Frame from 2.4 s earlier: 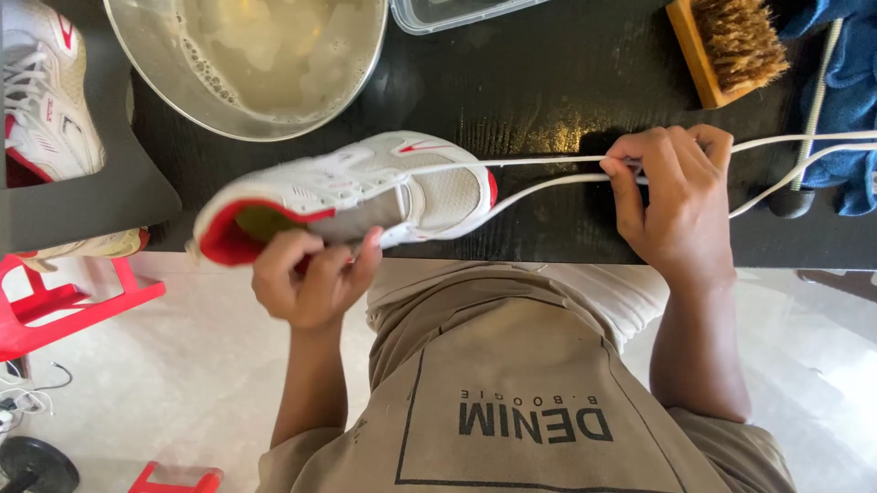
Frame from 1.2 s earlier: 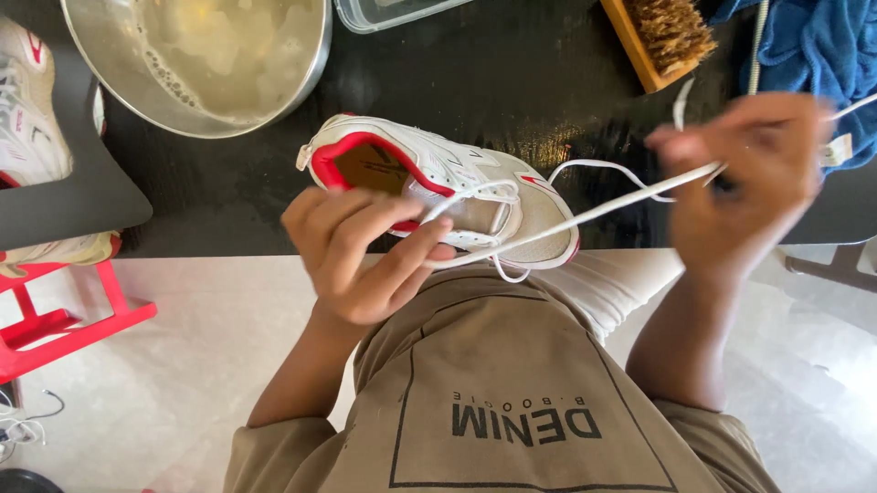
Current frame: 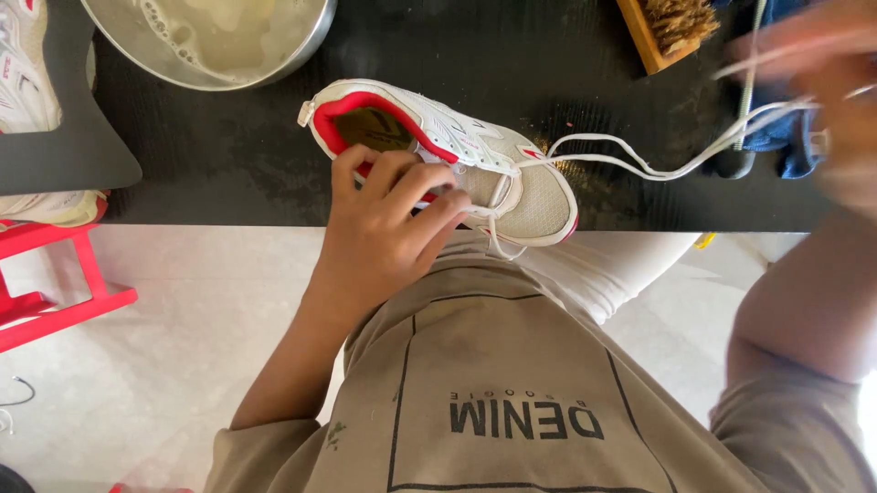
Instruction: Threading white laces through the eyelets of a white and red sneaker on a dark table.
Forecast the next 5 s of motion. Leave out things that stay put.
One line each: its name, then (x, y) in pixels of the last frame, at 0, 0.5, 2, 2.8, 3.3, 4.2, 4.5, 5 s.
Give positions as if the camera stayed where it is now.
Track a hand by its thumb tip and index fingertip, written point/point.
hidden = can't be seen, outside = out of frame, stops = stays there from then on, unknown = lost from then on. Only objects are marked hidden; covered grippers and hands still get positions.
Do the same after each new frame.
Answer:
white and red sneaker: (441, 157) (432, 148) (438, 144) (434, 150) (428, 150) (424, 149) (420, 142) (421, 141)
white shoelace: hidden (485, 195) (490, 198) (472, 218) (447, 228) (446, 215) stops
left hand: (452, 191)/(453, 202) (448, 190)/(456, 205) (475, 228)/(460, 206) (467, 224)/(456, 222) (437, 260)/(419, 257) (462, 241)/(423, 215) (437, 219)/(428, 226) (464, 221)/(426, 213)

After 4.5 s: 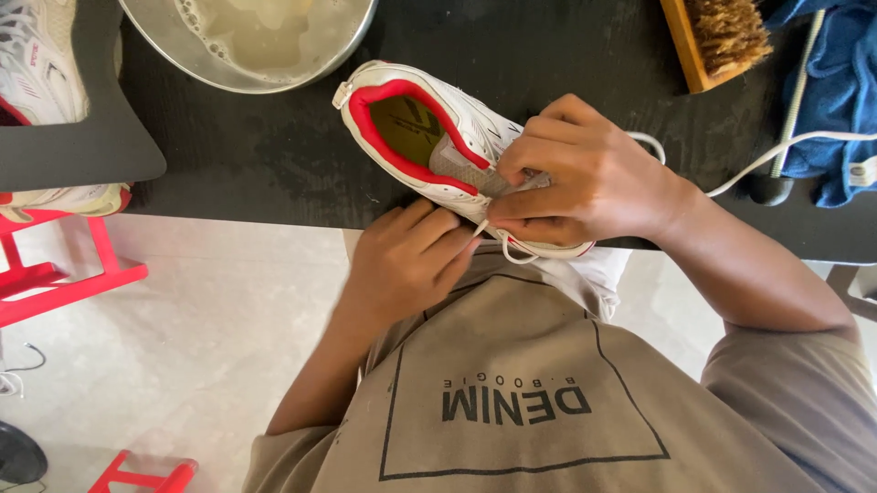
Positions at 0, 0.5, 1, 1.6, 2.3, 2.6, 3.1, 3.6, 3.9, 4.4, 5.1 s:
white shoelace: (482, 227) (480, 227) (438, 231) (504, 241) (492, 226) (492, 224) (503, 211) (517, 204) (511, 204) (505, 212) (519, 198)
left hand: (470, 234)/(459, 240) (496, 238)/(458, 227) (381, 249)/(364, 265) (474, 219)/(475, 219) (485, 226)/(461, 221) (479, 228)/(463, 234) (507, 251)/(468, 218) (485, 213)/(475, 223) (497, 210)/(477, 222) (473, 217)/(461, 237) (522, 238)/(519, 246)
right hand: (486, 217)/(498, 212) (487, 218)/(500, 212) (489, 212)/(500, 212) (489, 207)/(501, 213) (489, 212)/(503, 211) (490, 214)/(501, 208) (516, 204)/(517, 194) (549, 187)/(544, 170) (518, 196)/(519, 179) (533, 143)/(544, 166) (538, 162)/(556, 165)

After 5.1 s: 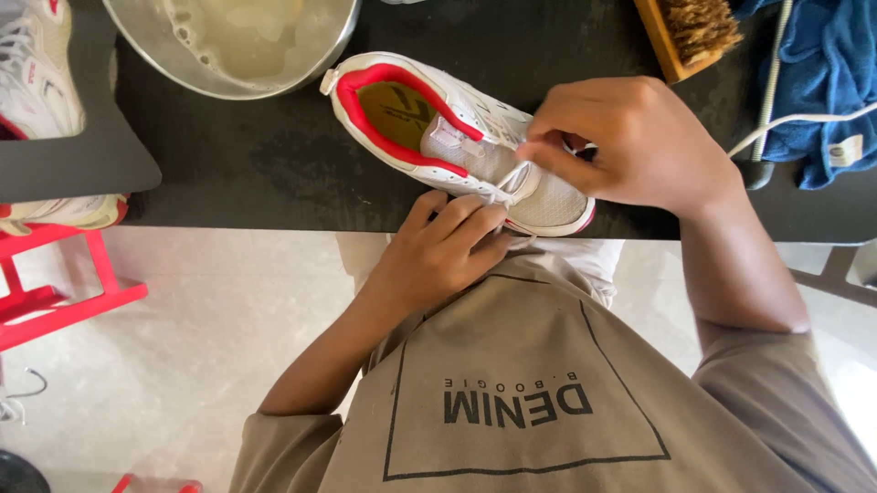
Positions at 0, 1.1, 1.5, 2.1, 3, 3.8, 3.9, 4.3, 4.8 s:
white and red sneaker: (456, 144) (458, 136) (458, 136) (458, 136) (458, 136) (481, 147) stops
white shoelace: (504, 186) (523, 200) (521, 216) (509, 209) (523, 225) (572, 194) (513, 187) (527, 181) (527, 152)
left hand: (509, 226)/(507, 234) (505, 259)/(518, 223) (498, 237)/(477, 240) (500, 235)/(509, 217) (548, 212)/(574, 139) (494, 147)/(514, 137) (497, 135)/(509, 133) (528, 115)/(514, 118) (532, 101)/(507, 124)
right hand: (520, 149)/(538, 152) (518, 261)/(519, 248) (592, 245)/(623, 176) (554, 261)/(589, 267) (526, 232)/(518, 213) (606, 206)/(576, 182) (600, 186)/(560, 187) (590, 159)/(573, 179) (532, 158)/(548, 196)

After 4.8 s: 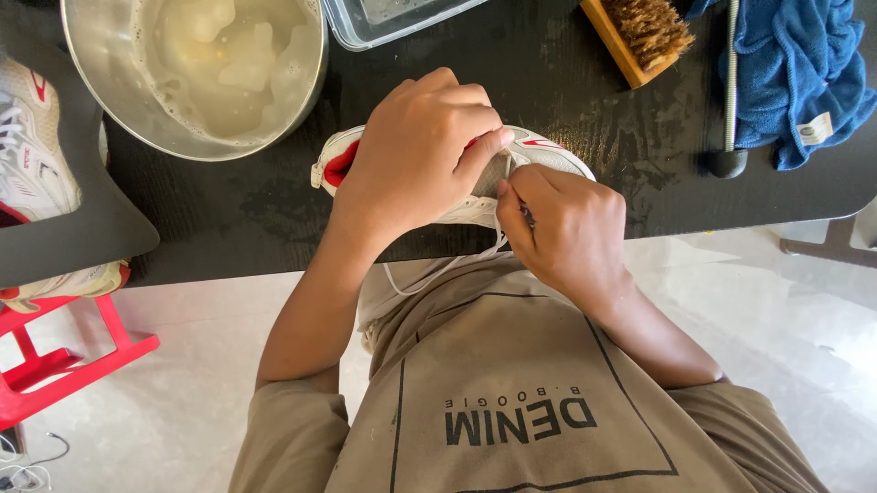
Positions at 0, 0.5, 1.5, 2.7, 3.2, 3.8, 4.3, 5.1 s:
white and red sneaker: (459, 178) (461, 177) (464, 176) (453, 176) (444, 192) stops
white shoelace: (504, 175) (502, 174) (495, 167) (499, 202) (486, 206) (489, 198) (503, 177) (511, 175)
left hand: (502, 129)/(481, 152) (503, 132)/(480, 153) (475, 154)/(480, 155) (482, 164)/(470, 173) (478, 184)/(459, 195) (469, 179)/(458, 202) (472, 183)/(460, 206) (475, 186)/(461, 199)
right hand: (510, 181)/(531, 214) (510, 179)/(530, 208) (498, 167)/(520, 209) (534, 195)/(529, 177) (495, 185)/(495, 184) (504, 169)/(493, 166) (584, 89)/(584, 89) (562, 135)/(553, 112)

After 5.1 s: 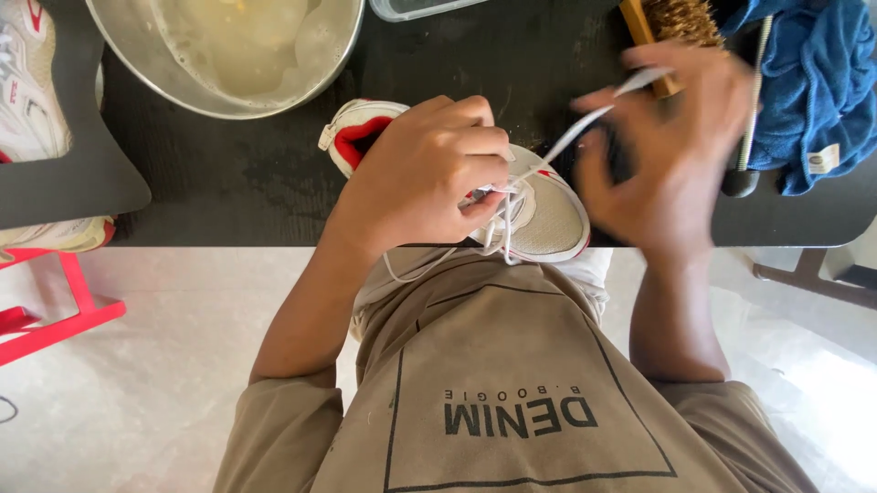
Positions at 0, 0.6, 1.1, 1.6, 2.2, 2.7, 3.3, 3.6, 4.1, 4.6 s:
white shoelace: (534, 170) (536, 164) (529, 167) (513, 200) (526, 163) (525, 181) (516, 187) (539, 164) (548, 171) (566, 123)
left hand: (496, 176)/(480, 189) (496, 172)/(479, 194) (495, 173)/(480, 193) (499, 175)/(482, 188) (492, 225)/(464, 236) (505, 246)/(474, 258) (457, 253)/(438, 278) (482, 256)/(447, 267) (461, 221)/(473, 196) (466, 236)/(466, 229)
right hand: (591, 135)/(586, 110) (649, 83)/(650, 88) (598, 114)/(590, 126) (517, 172)/(524, 177) (531, 166)/(517, 148) (524, 175)/(533, 176) (535, 156)/(541, 168) (591, 104)/(579, 122) (604, 71)/(599, 73) (513, 192)/(505, 194)

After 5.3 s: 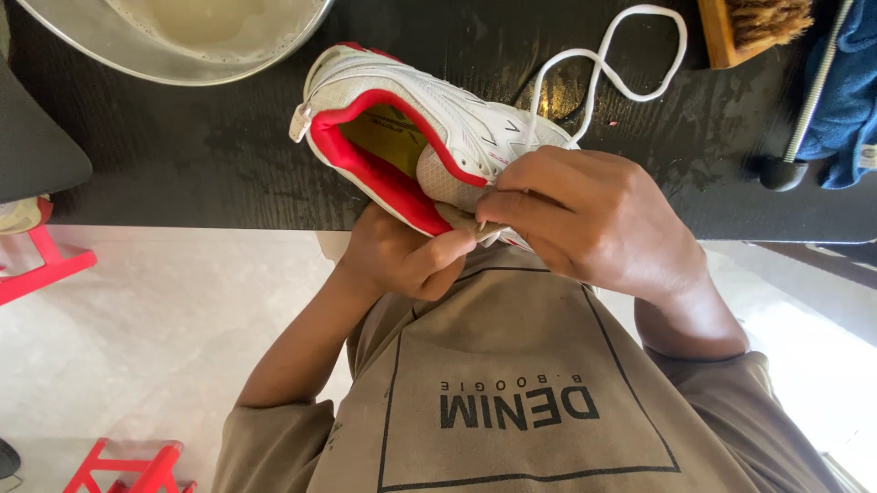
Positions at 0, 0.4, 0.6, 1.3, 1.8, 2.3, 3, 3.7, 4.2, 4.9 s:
white and red sneaker: (438, 151) (439, 147) (450, 154) (447, 154) (446, 150) (442, 148) (441, 143) (442, 156) (470, 166) (481, 144)
white shoelace: (562, 110) (550, 104) (529, 113) (533, 113) (534, 114) (529, 125) (541, 154) (514, 189) (527, 265) (524, 180)
left hand: (451, 234)/(465, 234) (462, 224)/(477, 221) (472, 230)/(488, 226) (489, 226)/(480, 240) (464, 243)/(446, 265) (490, 230)/(465, 262) (487, 275)/(441, 269) (493, 323)/(466, 325) (491, 219)/(492, 192) (476, 194)/(500, 178)
right hand: (498, 202)/(489, 206) (501, 203)/(482, 198) (571, 169)/(544, 184) (509, 224)/(521, 199) (492, 220)/(508, 206) (492, 215)/(502, 214) (476, 219)/(492, 229) (495, 256)/(487, 237) (606, 365)/(611, 368) (512, 250)/(536, 273)

